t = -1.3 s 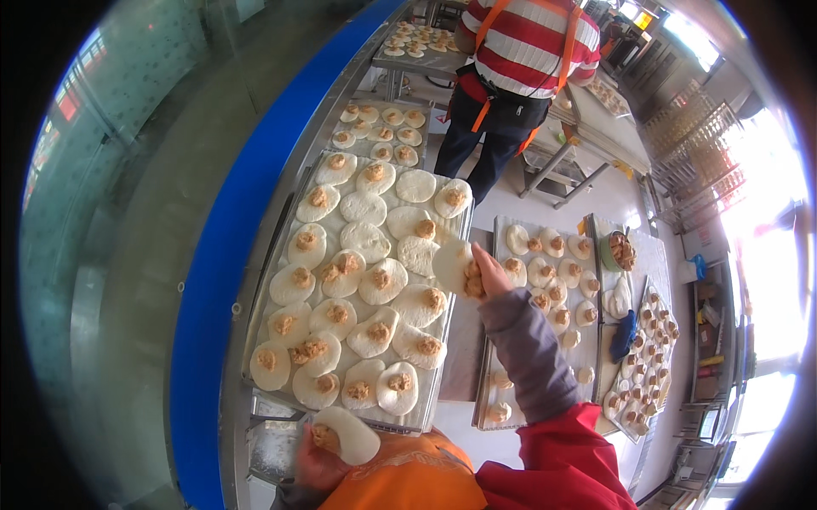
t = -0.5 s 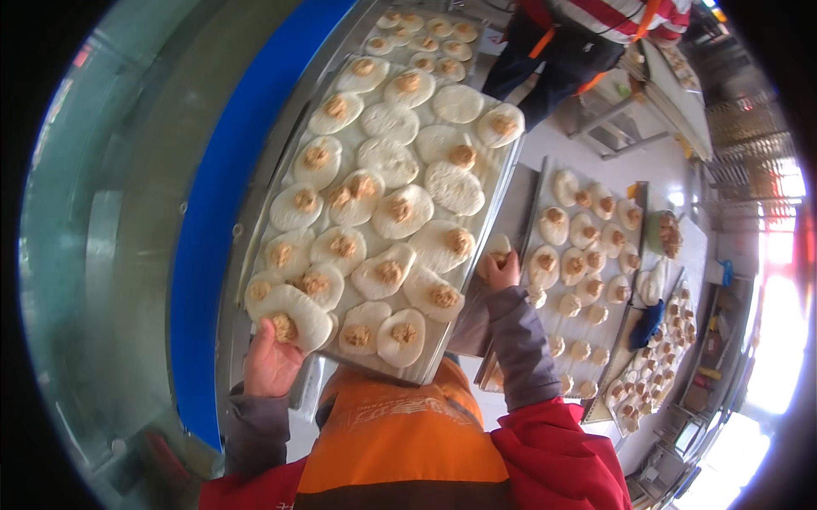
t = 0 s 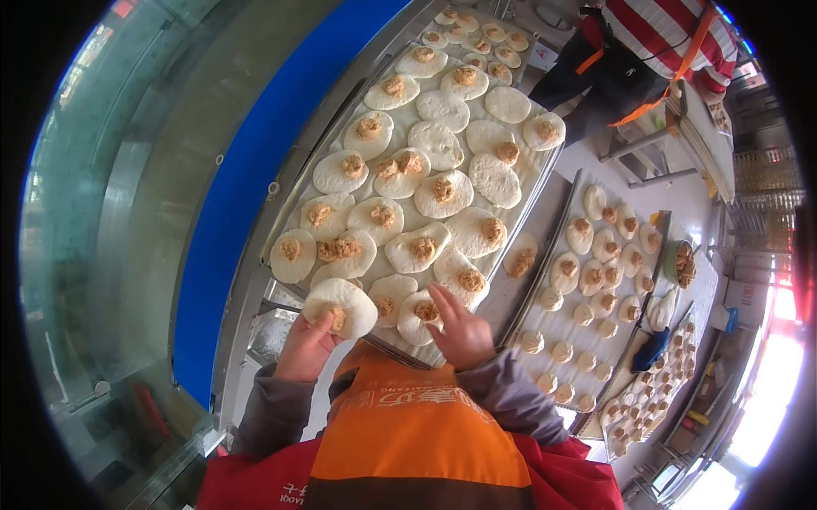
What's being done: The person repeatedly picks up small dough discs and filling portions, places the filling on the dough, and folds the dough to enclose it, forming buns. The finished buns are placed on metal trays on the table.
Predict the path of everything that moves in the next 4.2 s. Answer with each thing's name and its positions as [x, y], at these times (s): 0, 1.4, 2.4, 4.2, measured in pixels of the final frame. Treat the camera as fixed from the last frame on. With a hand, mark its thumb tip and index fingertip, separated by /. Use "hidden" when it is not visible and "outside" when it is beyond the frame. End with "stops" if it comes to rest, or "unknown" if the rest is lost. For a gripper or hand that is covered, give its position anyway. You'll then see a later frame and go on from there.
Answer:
dough disc with filling: [340, 310] [384, 214] [491, 99] [356, 243]
lump of brown filling: [471, 280] [443, 110] hidden [442, 109]
left hand: [323, 314]/[337, 294] [359, 211]/[383, 200] [487, 88]/[496, 89] [337, 237]/[358, 220]
right hand: [435, 325]/[435, 298] [443, 125]/[437, 99] [554, 226]/[556, 215] [646, 323]/[640, 317]

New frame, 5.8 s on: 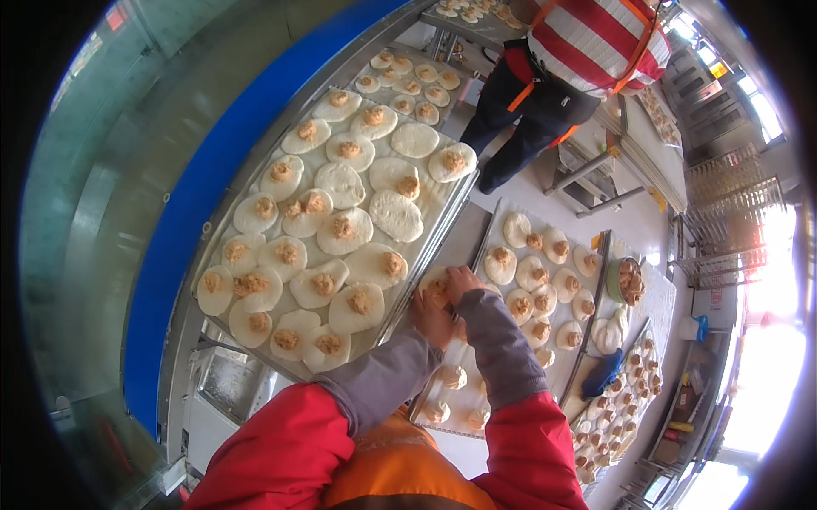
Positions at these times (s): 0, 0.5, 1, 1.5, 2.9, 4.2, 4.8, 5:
dough disc with filling: [435, 286] [446, 287] [437, 299] [328, 302] [246, 195] [310, 165] [347, 185] [347, 185]
rough round dough disc: [340, 185] [340, 185] [340, 185] [340, 185] [445, 250] [463, 389] [409, 341] [379, 318]
left hand: [451, 308]/[439, 291] [449, 300]/[436, 300] [444, 297]/[447, 284] [325, 300]/[340, 286] [241, 187]/[259, 178] [315, 155]/[328, 151] [353, 180]/[366, 168] [366, 281]/[387, 270]
right hand: [446, 290]/[447, 273] [450, 300]/[455, 284] [464, 308]/[448, 281] [430, 149]/[431, 142] [456, 255]/[462, 238] [479, 387]/[478, 369] [445, 342]/[428, 320] [407, 314]/[402, 289]

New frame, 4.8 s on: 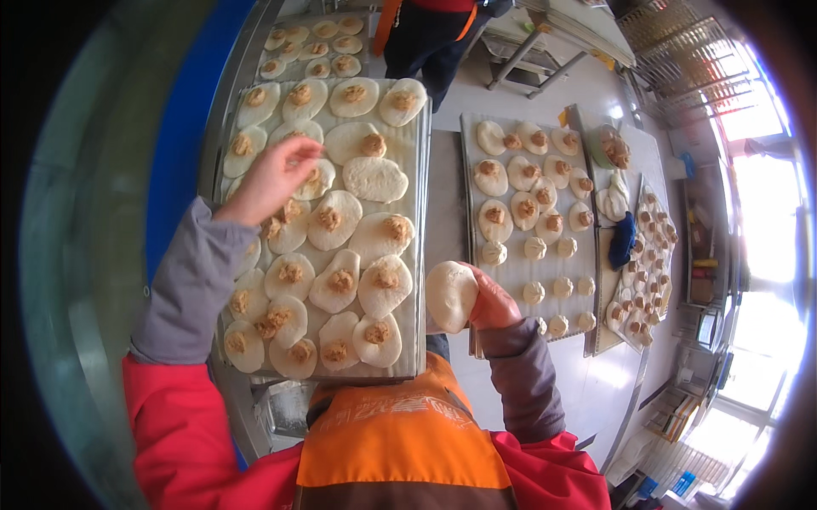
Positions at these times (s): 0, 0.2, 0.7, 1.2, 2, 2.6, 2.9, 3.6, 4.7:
rough round dough disc: [451, 295] [418, 292] [319, 315] [254, 384] [358, 409] [348, 407] [344, 403] [340, 401] [340, 326]
dough disc with filling: [377, 339] [377, 339] [377, 339] [377, 339] [374, 346] [393, 347] [398, 343] [378, 347] [378, 347]
flat dough disc: [340, 342] [340, 342] [340, 342] [340, 342] [340, 342] [340, 342] [340, 342] [340, 342] [521, 282]
lump of brown filling: [334, 352] [334, 352] [334, 352] [345, 375] [361, 409] [348, 406] [342, 403] [340, 403] hidden
left hand: [315, 168]/[321, 151] [387, 264]/[396, 239] [316, 313]/[322, 290] [243, 389]/[252, 363] [359, 410]/[358, 389] [355, 406]/[352, 386] [350, 404]/[347, 384] [355, 404]/[344, 381] [344, 284]/[335, 257]
right hand: [482, 279]/[454, 264] [439, 273]/[421, 250] [337, 300]/[332, 283] [353, 358]/[336, 348] [390, 337]/[366, 315] [400, 350]/[394, 332] [402, 360]/[389, 335] [353, 330]/[339, 305] [534, 281]/[532, 269]

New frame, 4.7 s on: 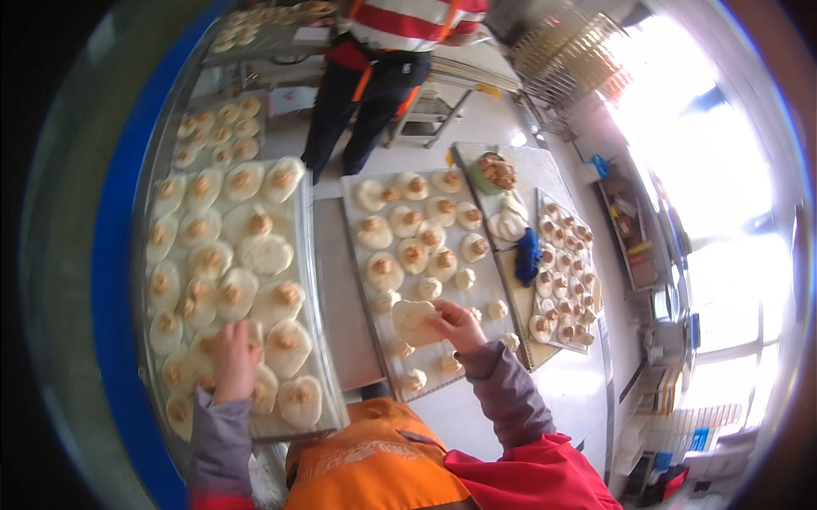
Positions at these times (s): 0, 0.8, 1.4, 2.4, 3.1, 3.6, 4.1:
flat dough disc: [416, 321] [448, 285] [353, 399] [367, 392] [402, 359] [533, 229] [531, 189]
misshapen dough disc: [249, 339] [282, 372] [316, 381] [320, 388] [318, 385] [376, 372] [438, 316]
lump of brown filling: hidden [281, 368] [320, 388] [316, 392] [325, 383] [387, 369] [462, 298]
left hand: [258, 351]/[246, 328] [248, 365]/[264, 344] [315, 384]/[301, 362] [292, 383]/[310, 368] [321, 384]/[317, 367] [380, 368]/[373, 354] [443, 308]/[446, 295]
right hand: [431, 318]/[428, 307] [462, 279]/[442, 264] [337, 381]/[320, 378] [348, 363]/[335, 362] [403, 362]/[386, 335] [544, 225]/[541, 214] [468, 312]/[464, 283]

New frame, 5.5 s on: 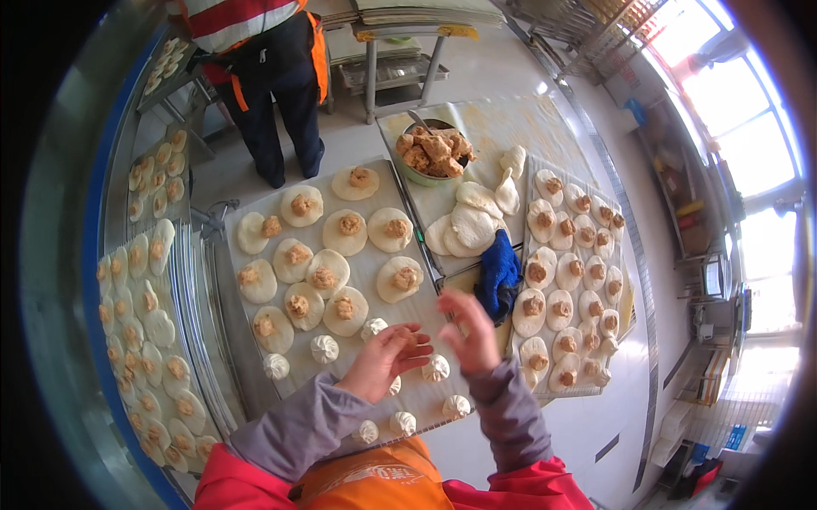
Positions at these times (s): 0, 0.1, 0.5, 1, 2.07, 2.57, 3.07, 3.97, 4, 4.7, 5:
plain dough disc: [472, 226] [472, 226] [477, 208] [480, 208] [487, 198] [510, 190] [327, 360] [174, 424] [172, 421] [167, 409] [165, 404]
lump of brown filling: [390, 348] [394, 345] [375, 380] [366, 383] [368, 383] [368, 383] [326, 370] [180, 421] [176, 416] [166, 406] [162, 401]
left hand: [405, 329]/[421, 330] [388, 337]/[405, 338] [367, 370]/[383, 371] [356, 376]/[372, 376] [357, 376]/[373, 375] [360, 376]/[375, 379] [305, 372]/[332, 358] [183, 428]/[170, 406] [181, 425]/[169, 402] [168, 414]/[156, 395] [197, 438]/[189, 416]
right hand: [443, 322]/[448, 292] [461, 277]/[466, 248] [486, 226]/[489, 219] [511, 223]/[508, 216] [504, 201]/[501, 199] [522, 186]/[531, 189] [376, 389]/[358, 381] [205, 435]/[191, 420] [202, 437]/[189, 421] [344, 381]/[336, 368] [429, 332]/[421, 323]

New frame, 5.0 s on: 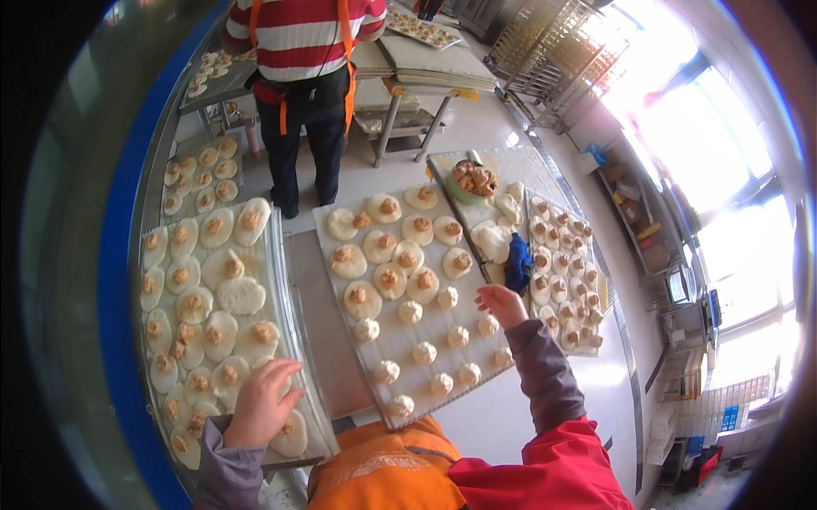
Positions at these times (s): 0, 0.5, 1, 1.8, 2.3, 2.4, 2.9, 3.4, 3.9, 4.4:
small lump of brown filling: hidden hidden [484, 183] [305, 277] [240, 293] stops
left hand: [301, 393]/[297, 367] [391, 365]/[382, 346] [433, 318]/[431, 302] [397, 347]/[390, 335] [362, 397]/[358, 381] [367, 391]/[365, 375] [439, 207]/[435, 201] [478, 240]/[475, 232] [512, 298]/[513, 278] [435, 343]/[436, 336]
right hand: [484, 295]/[477, 290] [478, 173]/[480, 165] [482, 186]/[475, 174] [314, 283]/[297, 268] [337, 237]/[324, 212] [418, 188]/[412, 170] [473, 183]/[471, 168] [515, 277]/[514, 245] [511, 294]/[514, 269] [467, 283]/[462, 271]

